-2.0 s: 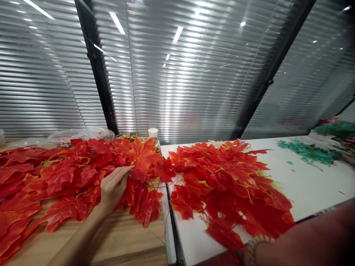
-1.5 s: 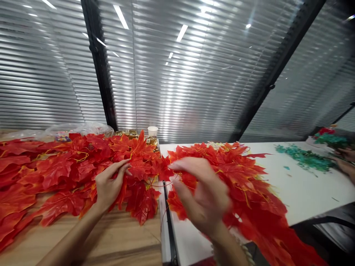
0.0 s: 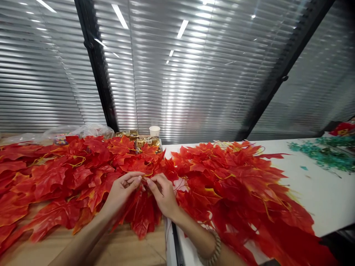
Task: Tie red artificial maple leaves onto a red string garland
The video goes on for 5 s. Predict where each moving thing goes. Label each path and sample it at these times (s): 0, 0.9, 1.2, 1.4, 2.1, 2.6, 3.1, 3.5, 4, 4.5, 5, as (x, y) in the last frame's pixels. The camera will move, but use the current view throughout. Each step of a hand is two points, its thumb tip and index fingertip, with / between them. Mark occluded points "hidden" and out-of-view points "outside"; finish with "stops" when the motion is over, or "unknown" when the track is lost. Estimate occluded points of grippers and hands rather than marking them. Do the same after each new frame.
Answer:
right hand: (149, 181)/(147, 187) (146, 184)/(143, 183) stops

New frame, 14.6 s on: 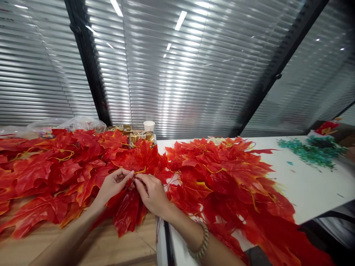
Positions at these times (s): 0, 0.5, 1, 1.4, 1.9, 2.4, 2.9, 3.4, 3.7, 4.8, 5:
red artificial maple leaf: (144, 158) (148, 158) (152, 158) (153, 157) (156, 157) (153, 156) (150, 158) stops
red string garland with maple leaves: (132, 194) (136, 195) (137, 195) (138, 194) (140, 194) (139, 195) stops
left hand: (137, 172)/(133, 179) (140, 177)/(136, 183) (139, 176)/(137, 181) (140, 174)/(138, 183) (141, 177)/(138, 180) (141, 178)/(135, 186) stops
right hand: (137, 181)/(131, 180) (139, 178)/(137, 183) (141, 177)/(139, 186) (144, 175)/(141, 183) (145, 173)/(141, 180) (144, 174)/(138, 181) (141, 177)/(136, 183) stops

